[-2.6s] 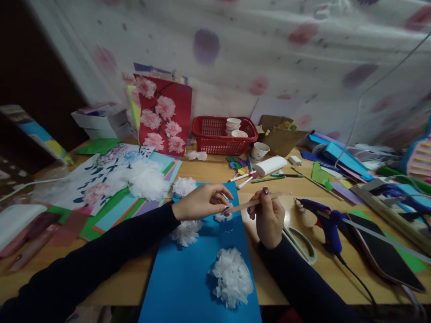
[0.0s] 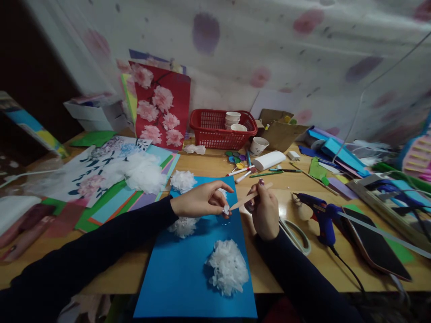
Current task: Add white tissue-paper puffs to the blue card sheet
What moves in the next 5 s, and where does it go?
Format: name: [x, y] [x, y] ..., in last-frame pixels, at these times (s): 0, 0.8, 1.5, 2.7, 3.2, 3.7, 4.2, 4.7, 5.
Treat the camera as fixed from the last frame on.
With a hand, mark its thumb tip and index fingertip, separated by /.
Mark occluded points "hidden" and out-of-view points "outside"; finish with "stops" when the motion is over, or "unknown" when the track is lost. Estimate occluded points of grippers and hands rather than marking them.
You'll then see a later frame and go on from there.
wooden craft stick: [251, 196] [251, 198] [246, 200] [243, 202] [242, 203] [248, 202] [252, 201] [258, 196] [256, 195]
left hand: [228, 213]/[233, 195] [225, 210]/[230, 190] [219, 210]/[224, 193] [221, 208]/[229, 194] [220, 209]/[230, 195] [209, 200]/[226, 194] [212, 197]/[223, 198] [210, 187]/[216, 189] [178, 172]/[177, 181]
right hand: [260, 179]/[253, 192] [270, 181]/[257, 193] [250, 189]/[241, 200] [245, 196]/[239, 203] [243, 196]/[236, 201] [250, 194]/[242, 202] [257, 192]/[248, 203] [267, 186]/[255, 197] [266, 184]/[256, 194]

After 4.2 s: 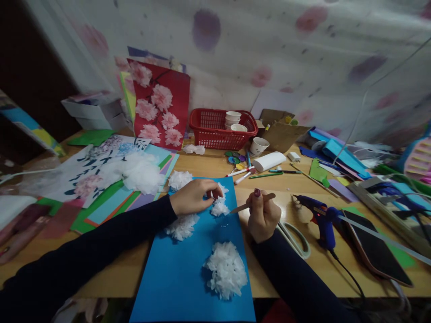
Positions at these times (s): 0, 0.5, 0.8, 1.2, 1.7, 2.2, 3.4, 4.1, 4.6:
wooden craft stick: [251, 204] [257, 199] [255, 198] [253, 199] [253, 201] [258, 198] [252, 194] [248, 198] [248, 198]
small white tissue piece: hidden hidden hidden hidden hidden [120, 151] [174, 166] [220, 208] [222, 207]
left hand: [210, 199]/[222, 200] [209, 188]/[214, 191] [176, 173]/[175, 182] [110, 157]/[113, 156] [131, 155]/[127, 158] [122, 146]/[125, 147] [172, 164]/[174, 162] [220, 203]/[231, 196] [227, 199]/[235, 196]
right hand: [257, 194]/[247, 205] [267, 189]/[254, 199] [266, 187]/[255, 196] [263, 188]/[252, 197] [261, 188]/[253, 198] [269, 188]/[256, 195] [263, 186]/[249, 192] [259, 186]/[246, 197] [260, 185]/[248, 196]

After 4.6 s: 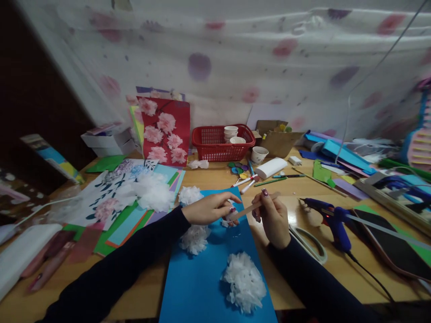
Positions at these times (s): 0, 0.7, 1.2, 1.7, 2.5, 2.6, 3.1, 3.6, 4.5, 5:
left hand: [235, 210]/[243, 206] [238, 224]/[240, 205] [240, 223]/[242, 205] [230, 213]/[231, 198] [228, 220]/[230, 204] [230, 224]/[232, 208] [233, 223]/[239, 206] [232, 219]/[239, 204] [214, 213]/[227, 200] [208, 216]/[220, 202]
right hand: [264, 192]/[254, 204] [272, 189]/[265, 201] [269, 190]/[261, 202] [273, 189]/[261, 200] [252, 199]/[246, 210] [252, 198]/[246, 211] [259, 195]/[251, 205] [257, 201]/[250, 210] [246, 208]/[242, 215] [263, 199]/[253, 208]

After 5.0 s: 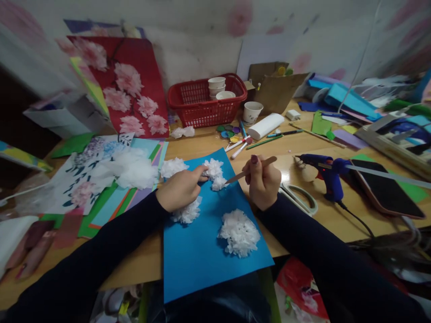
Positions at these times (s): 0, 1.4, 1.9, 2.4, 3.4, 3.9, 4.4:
wooden craft stick: [250, 171] hidden [251, 171] [247, 171] [240, 172] [243, 170] [244, 175]
small white tissue piece: hidden hidden [104, 163] [112, 162] [219, 184] [222, 181] [226, 186]
left hand: [195, 186]/[208, 170] [94, 161]/[96, 160] [109, 167]/[108, 160] [114, 163]/[119, 154] [217, 183]/[223, 179] [219, 182]/[222, 175] [220, 181]/[225, 179]

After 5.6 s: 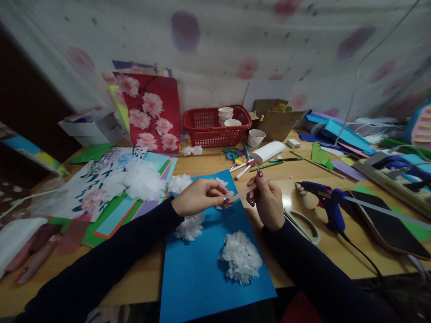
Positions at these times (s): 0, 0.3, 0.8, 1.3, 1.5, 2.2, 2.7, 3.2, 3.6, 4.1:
wooden craft stick: [250, 189] [250, 190] [255, 187] [251, 190] [252, 190] [261, 187] [254, 190] [261, 188] [257, 192] [253, 192]
small white tissue piece: [229, 196] [229, 198] [227, 198] [226, 203] [226, 202] [226, 198] [232, 202] [237, 204] [233, 205] hidden
left hand: [230, 202]/[228, 197] [227, 202]/[228, 199] [229, 204]/[227, 198] [228, 209]/[230, 200] [227, 208]/[231, 200] [224, 200]/[227, 193] [233, 202]/[231, 187] [238, 207]/[238, 196] [232, 204]/[236, 195] [220, 194]/[226, 185]
right hand: [260, 172]/[250, 186] [264, 172]/[253, 186] [270, 170]/[259, 184] [265, 171]/[255, 186] [264, 172]/[254, 186] [274, 171]/[260, 185] [260, 174]/[250, 189] [269, 173]/[256, 186] [263, 176]/[253, 190] [255, 178]/[247, 190]

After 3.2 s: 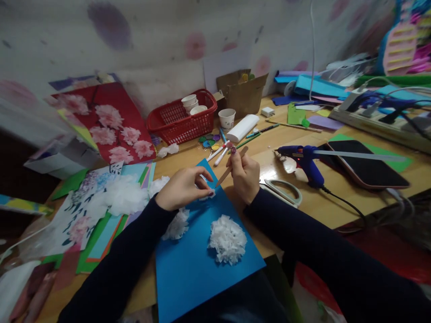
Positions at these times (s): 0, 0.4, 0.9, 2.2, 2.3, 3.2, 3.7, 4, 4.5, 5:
wooden craft stick: [231, 168] [227, 174] [224, 174] [226, 172] [226, 173] [225, 173] [224, 175] [223, 171] [223, 170] [224, 175]
small white tissue piece: hidden hidden hidden hidden hidden hidden [94, 211] [89, 206] [169, 196] [199, 197]
left hand: [213, 193]/[213, 183] [210, 192]/[213, 182] [195, 186]/[201, 176] [179, 198]/[188, 180] [179, 198]/[190, 182] [87, 203]/[88, 203] [94, 213]/[88, 219] [89, 210]/[85, 206] [161, 203]/[171, 192] [198, 194]/[194, 193]
right hand: [233, 151]/[226, 168] [227, 156]/[224, 173] [221, 160]/[219, 174] [229, 154]/[226, 171] [230, 153]/[226, 170] [225, 156]/[224, 171] [223, 157]/[223, 172] [225, 155]/[223, 168] [231, 157]/[223, 167] [225, 161]/[221, 175]

